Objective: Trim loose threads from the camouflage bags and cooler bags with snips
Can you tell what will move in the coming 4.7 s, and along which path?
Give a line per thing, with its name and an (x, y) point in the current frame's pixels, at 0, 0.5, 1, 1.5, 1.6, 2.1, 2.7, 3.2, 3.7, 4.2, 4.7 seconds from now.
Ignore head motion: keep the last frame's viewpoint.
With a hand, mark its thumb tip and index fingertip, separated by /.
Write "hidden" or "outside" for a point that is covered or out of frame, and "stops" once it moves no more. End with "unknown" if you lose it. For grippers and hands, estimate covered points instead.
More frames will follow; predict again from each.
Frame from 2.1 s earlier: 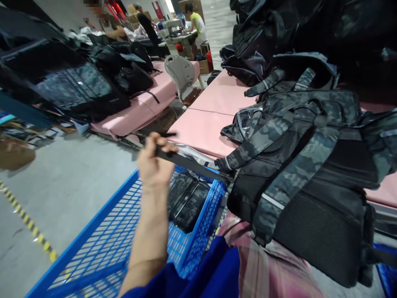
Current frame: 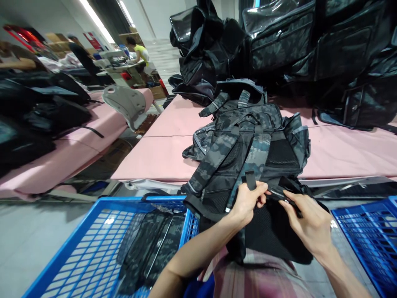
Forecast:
camouflage backpack with black back panel: (257, 175) (256, 177) (257, 177) (256, 176) (257, 175) (257, 175) (259, 182) (254, 179) (264, 181) (259, 181) (256, 182)
small dark thread snips: (283, 198) (292, 199) (286, 192) (286, 187) (283, 186) (279, 189) (298, 186) (294, 210) stops
left hand: (269, 184)/(266, 191) (273, 191)/(271, 190) (275, 188)/(269, 195) (278, 196)/(278, 193) (270, 188)/(270, 188) (265, 182)/(263, 187) (199, 185)/(193, 175) (159, 108)/(186, 107) (241, 205)/(233, 203) (241, 197)/(235, 197) (234, 199)/(235, 200)
right hand: (286, 204)/(285, 196) (282, 194)/(280, 198) (293, 199)/(292, 192) (275, 187)/(274, 192) (274, 187)/(272, 186) (285, 192)/(283, 188) (290, 192)/(294, 179) (287, 211)/(285, 203) (289, 210)/(287, 204) (289, 210)/(284, 206) (296, 212)/(289, 207)

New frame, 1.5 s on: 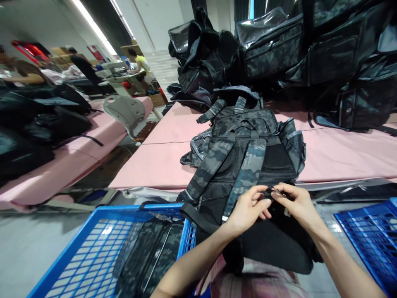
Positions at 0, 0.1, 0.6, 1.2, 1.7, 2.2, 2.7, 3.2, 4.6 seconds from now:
camouflage backpack with black back panel: (251, 182) (252, 181) (252, 181) (254, 187) (250, 185) (260, 186) (255, 187) (253, 188) (252, 193)
small dark thread snips: (280, 193) (278, 192) (274, 194) (294, 191) (292, 216) (294, 216) (289, 216) (292, 218) (286, 186)
left hand: (273, 202)/(274, 198) (265, 194)/(265, 194) (259, 188)/(258, 193) (195, 193)/(189, 182) (155, 117)/(182, 116) (238, 211)/(230, 210) (238, 203)/(232, 203) (230, 206)/(232, 206) (217, 215)/(214, 218)
right hand: (270, 193)/(270, 197) (269, 193)/(268, 191) (280, 198)/(277, 193) (286, 197)/(290, 183) (285, 216)/(282, 209) (286, 215)/(284, 210) (286, 216)/(282, 211) (294, 217)/(286, 213) (275, 189)/(274, 188)

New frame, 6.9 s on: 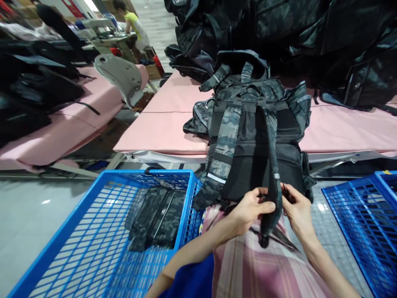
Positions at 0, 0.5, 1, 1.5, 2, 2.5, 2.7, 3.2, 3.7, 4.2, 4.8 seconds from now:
small dark thread snips: (288, 195) (293, 202) (308, 205) (255, 215) (268, 200) (271, 201) (266, 201) (264, 204) (267, 205) (263, 206) (259, 207)
left hand: (279, 208)/(272, 195) (269, 202)/(259, 190) (265, 203)/(258, 189) (233, 221)/(233, 213) (225, 201)/(224, 206) (236, 192)/(237, 196) (237, 192)/(237, 197) (235, 192)/(233, 198) (238, 195)/(236, 198) (236, 194)/(235, 196) (237, 193)/(234, 203)
right hand: (275, 192)/(275, 185) (289, 204)/(288, 198) (301, 206)/(300, 199) (258, 213)/(252, 211) (255, 205)/(257, 210) (259, 200)/(260, 204) (256, 202)/(257, 207) (254, 203)/(255, 205) (256, 204)/(257, 208) (252, 205)/(252, 208) (249, 209)/(251, 213)

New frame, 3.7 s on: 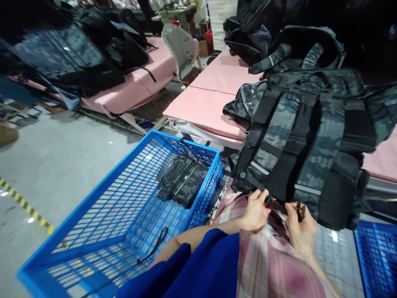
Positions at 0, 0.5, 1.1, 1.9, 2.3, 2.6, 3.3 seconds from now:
small dark thread snips: (300, 211) (296, 209) (292, 209) (303, 211) (299, 190) (309, 185) (360, 209)
left hand: (270, 189)/(267, 191) (270, 187)/(266, 189) (271, 186)/(263, 195) (238, 186)/(240, 184) (281, 206)/(279, 216) (278, 183)/(279, 196) (254, 160)/(248, 151)
right hand: (288, 205)/(286, 209) (283, 204)/(280, 207) (280, 207)/(279, 211) (288, 206)/(283, 201) (281, 189)/(277, 185) (293, 183)/(289, 183) (347, 200)/(350, 192)

